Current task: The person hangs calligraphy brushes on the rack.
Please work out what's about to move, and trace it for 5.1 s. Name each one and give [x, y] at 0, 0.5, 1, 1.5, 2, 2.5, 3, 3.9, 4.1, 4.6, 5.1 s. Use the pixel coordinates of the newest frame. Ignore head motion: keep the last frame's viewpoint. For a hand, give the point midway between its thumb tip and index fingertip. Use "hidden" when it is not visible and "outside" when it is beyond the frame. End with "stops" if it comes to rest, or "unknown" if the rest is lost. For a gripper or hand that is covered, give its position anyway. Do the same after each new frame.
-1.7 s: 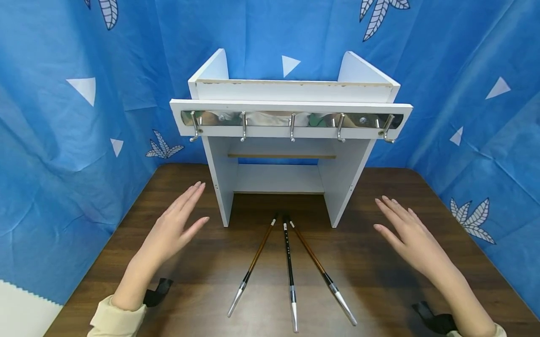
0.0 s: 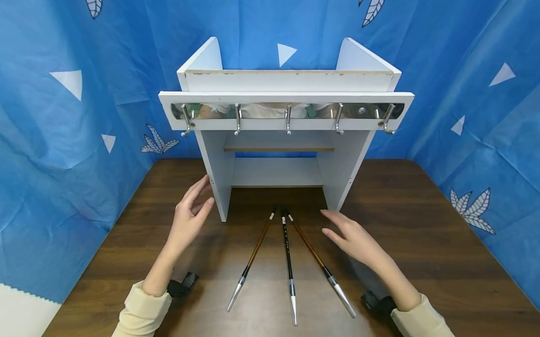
large reddish-brown calligraphy brush: [321, 264] [321, 264] [321, 264] [322, 264] [323, 266] [326, 261] [325, 257] [332, 243] [335, 239] [349, 228] [365, 211]
right hand: [323, 223] [301, 223] [294, 223] [298, 222] [300, 217] [303, 211] [305, 205] [324, 189] [331, 186] [356, 179] [379, 171]

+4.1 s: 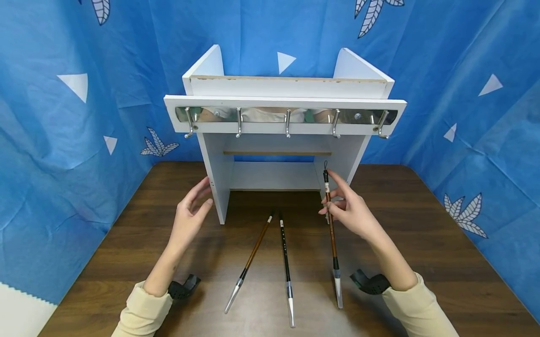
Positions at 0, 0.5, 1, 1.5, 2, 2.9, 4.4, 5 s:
large reddish-brown calligraphy brush: [332, 239] [345, 228] [361, 211] [367, 207] [367, 205] [361, 203] [356, 186] [355, 188]
right hand: [329, 188] [352, 181] [374, 173] [383, 169] [383, 166] [375, 162] [358, 174] [351, 185]

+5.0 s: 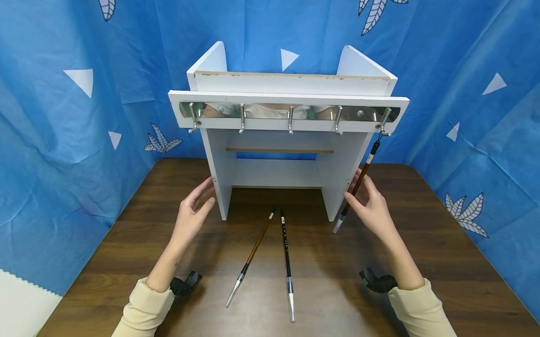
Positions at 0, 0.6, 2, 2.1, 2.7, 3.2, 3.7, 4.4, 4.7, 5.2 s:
light brown calligraphy brush: [251, 258] [251, 258] [251, 258] [249, 259] [241, 262] [240, 267] [246, 270] [254, 270] [259, 268] [260, 259]
left hand: [210, 189] [226, 215] [261, 232] [260, 233] [255, 235] [254, 243] [262, 248] [271, 249] [274, 248] [271, 240]

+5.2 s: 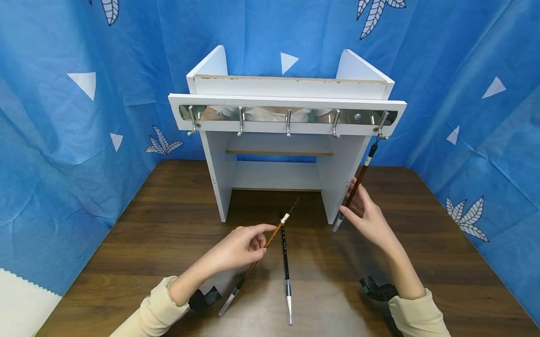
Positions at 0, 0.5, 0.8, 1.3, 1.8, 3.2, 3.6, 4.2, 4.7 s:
light brown calligraphy brush: [256, 260] [256, 252] [255, 249] [251, 245] [242, 234] [208, 214] [204, 212] [200, 206] [200, 204]
left hand: [269, 242] [265, 236] [262, 235] [257, 233] [244, 223] [206, 205] [202, 203] [197, 197] [196, 195]

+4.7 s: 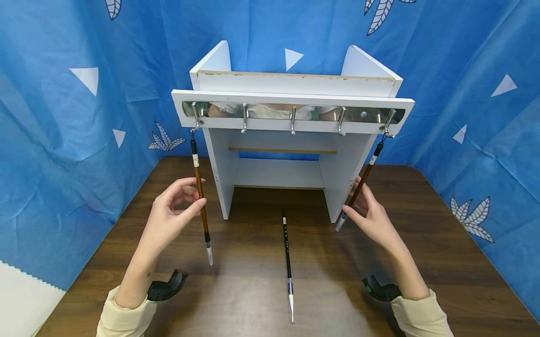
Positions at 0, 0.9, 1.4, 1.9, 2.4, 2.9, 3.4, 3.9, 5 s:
light brown calligraphy brush: [202, 202] [201, 201] [200, 201] [197, 200] [196, 201] [198, 202] [201, 196] [204, 191] [208, 181]
left hand: [198, 193] [198, 191] [197, 190] [194, 189] [194, 188] [196, 188] [199, 184] [201, 183] [206, 184]

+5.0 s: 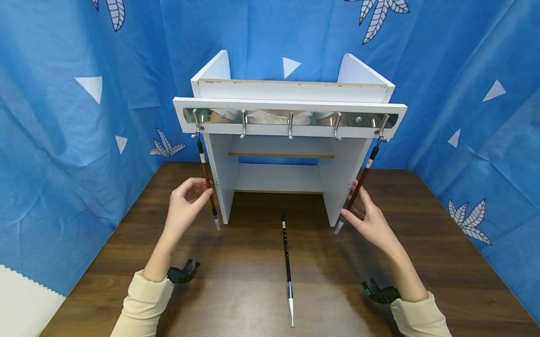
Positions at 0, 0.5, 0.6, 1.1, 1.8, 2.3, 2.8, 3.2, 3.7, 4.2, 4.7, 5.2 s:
black calligraphy brush: [288, 271] [288, 271] [288, 271] [288, 271] [288, 271] [288, 271] [288, 271] [288, 271] [288, 271] [284, 274] [268, 270] [267, 270]
left hand: [207, 187] [209, 189] [209, 190] [210, 207] [228, 237] [264, 242] [280, 236] [283, 233] [285, 245] [284, 242] [277, 237] [275, 240]

